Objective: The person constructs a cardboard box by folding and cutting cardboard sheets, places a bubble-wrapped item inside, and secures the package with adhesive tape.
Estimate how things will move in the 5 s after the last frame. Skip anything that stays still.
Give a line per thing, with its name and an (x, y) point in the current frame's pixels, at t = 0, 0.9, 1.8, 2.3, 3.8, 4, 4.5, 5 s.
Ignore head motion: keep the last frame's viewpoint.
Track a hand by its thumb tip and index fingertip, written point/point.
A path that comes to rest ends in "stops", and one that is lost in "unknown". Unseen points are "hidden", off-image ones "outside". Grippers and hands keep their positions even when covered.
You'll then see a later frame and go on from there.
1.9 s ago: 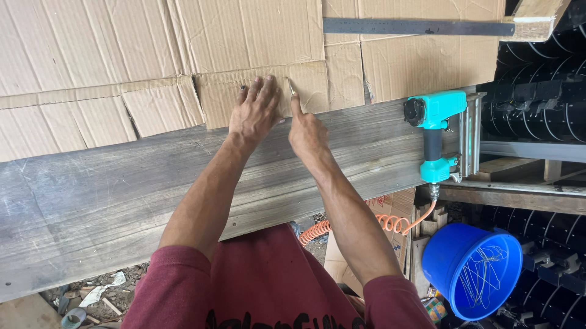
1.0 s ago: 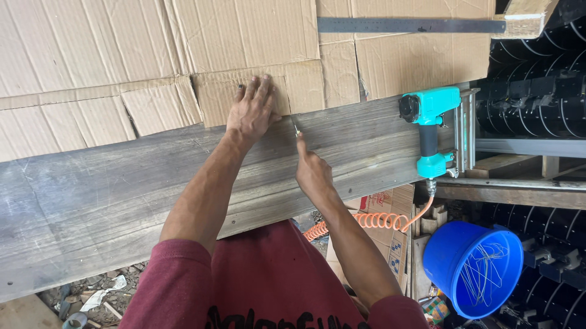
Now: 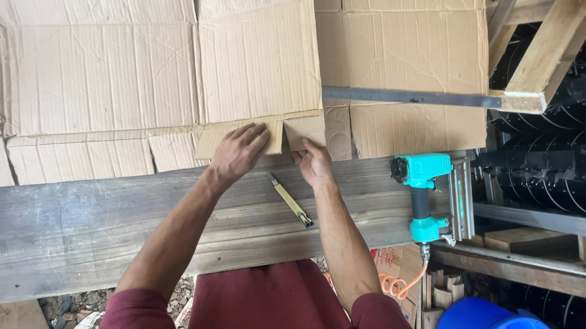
creased cardboard box blank with cut flaps: (160, 78) (173, 89) (208, 75) (203, 77) (132, 85) (127, 87) (136, 85) (132, 81)
left hand: (268, 145)/(271, 133) (281, 156)/(260, 122) (200, 124)/(178, 117) (92, 200)/(75, 203) (27, 215)/(35, 199) (20, 228)/(36, 209) (52, 208)/(56, 214) (47, 204)/(50, 220)
right hand: (303, 138)/(303, 135) (272, 162)/(274, 128) (329, 108)/(371, 115) (174, 175)/(187, 132) (71, 211)/(73, 175) (70, 227)/(69, 183) (66, 216)/(60, 188) (58, 214)/(44, 194)

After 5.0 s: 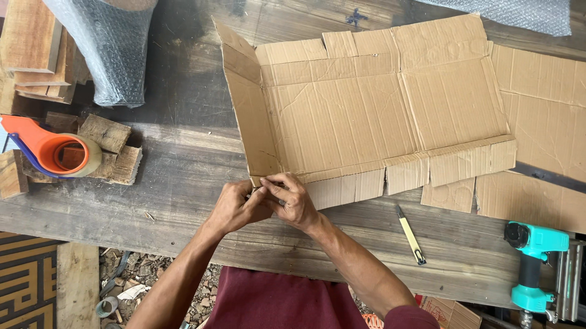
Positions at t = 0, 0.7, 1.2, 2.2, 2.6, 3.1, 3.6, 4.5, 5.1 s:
creased cardboard box blank with cut flaps: (364, 114) (366, 117) (364, 121) (353, 130) (342, 133) (330, 156) (333, 176) (315, 165) (326, 148)
left hand: (263, 190)/(256, 203) (264, 192)/(268, 180) (263, 191)/(265, 187) (246, 137)/(239, 125) (240, 160)/(237, 148) (257, 222)/(250, 197) (210, 233)/(145, 237) (344, 227)/(299, 202) (390, 280)/(362, 241)
right hand: (261, 199)/(259, 180) (269, 188)/(270, 180) (262, 190)/(262, 184) (263, 213)/(266, 207) (365, 167)/(391, 172) (382, 180)/(370, 174) (417, 171)/(416, 154) (403, 177)/(426, 146) (359, 198)/(344, 188)

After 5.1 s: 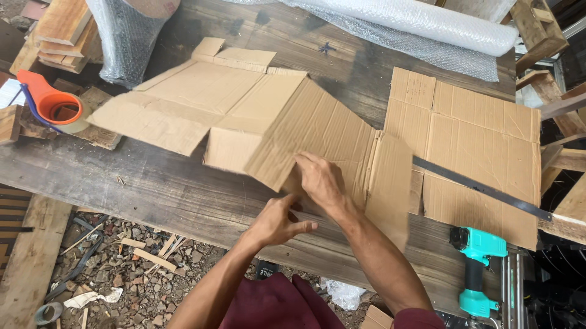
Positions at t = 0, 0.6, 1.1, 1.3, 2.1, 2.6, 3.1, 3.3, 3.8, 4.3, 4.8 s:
creased cardboard box blank with cut flaps: (279, 123) (270, 129) (273, 122) (270, 121) (288, 119) (310, 116) (316, 115) (320, 118) (320, 118) (309, 107) (302, 104)
yellow utility knife: (360, 232) (360, 232) (360, 232) (360, 232) (360, 232) (360, 232) (361, 218) (359, 219) (282, 201) (248, 188) (246, 184)
left hand: (317, 228)/(301, 203) (218, 162)/(192, 165) (182, 156)/(192, 157) (187, 146)/(199, 145) (179, 145)/(160, 161) (207, 188)/(197, 177) (256, 194)/(232, 173) (329, 222)/(322, 209) (259, 196)/(249, 190) (232, 183)/(227, 188) (234, 181)/(228, 186)
right hand: (302, 165)/(291, 157) (296, 214)/(308, 180) (272, 217)/(285, 208) (284, 197)/(284, 202) (342, 179)/(344, 179) (343, 177)/(356, 179) (356, 233)/(369, 220) (352, 235)/(356, 226) (284, 213)/(282, 208) (253, 207)/(251, 190) (251, 204)/(248, 189)

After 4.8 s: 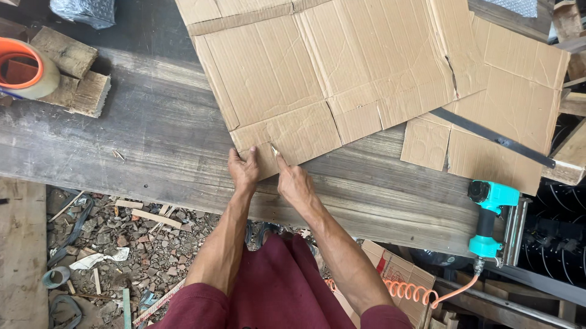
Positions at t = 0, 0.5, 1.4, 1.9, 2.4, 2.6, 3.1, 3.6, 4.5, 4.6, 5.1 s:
creased cardboard box blank with cut flaps: (339, 55) (333, 60) (334, 54) (340, 64) (320, 66) (329, 64) (319, 65) (317, 65) (395, 41) (392, 31) (529, 19)
yellow utility knife: (277, 155) (276, 162) (296, 188) (302, 192) stops
left hand: (256, 149)/(249, 154) (254, 145)/(248, 151) (249, 142)/(245, 146) (260, 143)/(258, 132) (245, 123)/(260, 123) (236, 125)/(229, 128) (232, 123)/(187, 111) (242, 138)/(195, 128) (428, 74)/(354, 59) (429, 72)/(354, 48) (514, 56)/outside
right hand: (283, 175)/(276, 158) (286, 181)/(278, 166) (307, 203)/(301, 190) (310, 148)/(311, 145) (298, 151)/(298, 150) (295, 150)/(301, 143) (333, 144)/(340, 144) (342, 124)/(348, 121) (406, 114)/(389, 81) (429, 123)/(392, 80) (461, 94)/(446, 72)

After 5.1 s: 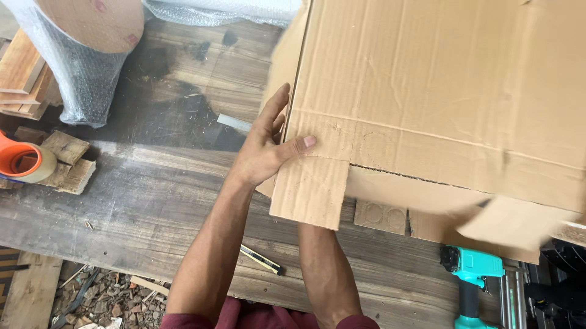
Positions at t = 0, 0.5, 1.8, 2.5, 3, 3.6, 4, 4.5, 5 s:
creased cardboard box blank with cut flaps: (394, 101) (390, 87) (285, 135) (284, 145) (282, 141) (271, 147) (266, 143) (266, 143) (249, 142)
left hand: (321, 141)/(289, 83) (291, 135)/(267, 86) (266, 174)/(247, 181) (267, 182)/(245, 192) (254, 172)/(262, 168) (229, 187)/(236, 179) (225, 176)/(219, 175) (223, 182)/(214, 184) (216, 187)/(210, 189)
right hand: (347, 166)/(321, 149) (305, 166)/(281, 153) (232, 205)/(248, 218) (286, 197)/(303, 171) (264, 211)/(283, 176) (325, 178)/(345, 164) (314, 198)/(327, 175) (313, 193)/(334, 170) (298, 190)/(323, 176)

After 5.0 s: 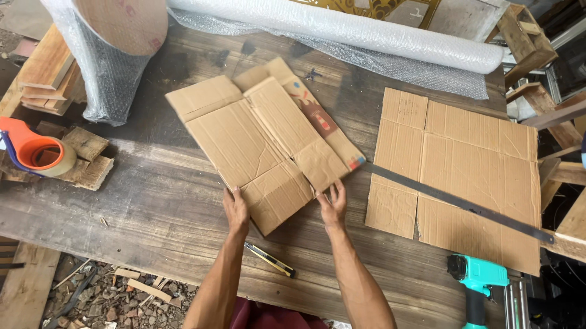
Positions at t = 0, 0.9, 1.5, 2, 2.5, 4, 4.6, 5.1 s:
creased cardboard box blank with cut flaps: (267, 144) (260, 128) (213, 90) (206, 96) (206, 96) (206, 96) (251, 125) (245, 144)
bubble-wrapped item with round top: (112, 48) (112, 48) (104, 16) (112, 15) (104, 19) (263, 67) (366, 127) (391, 142)
left hand: (235, 186)/(226, 188) (142, 126)/(116, 126) (121, 107)/(97, 105) (136, 115)/(118, 113) (132, 115)/(121, 111) (247, 169)/(235, 155) (265, 174)/(235, 161) (181, 152)/(163, 132)
right hand: (314, 192)/(338, 179) (303, 188)/(321, 181) (172, 122)/(188, 103) (114, 102)/(140, 92) (115, 109)/(149, 102) (284, 62)/(293, 72) (384, 130)/(413, 120) (416, 154)/(441, 138)

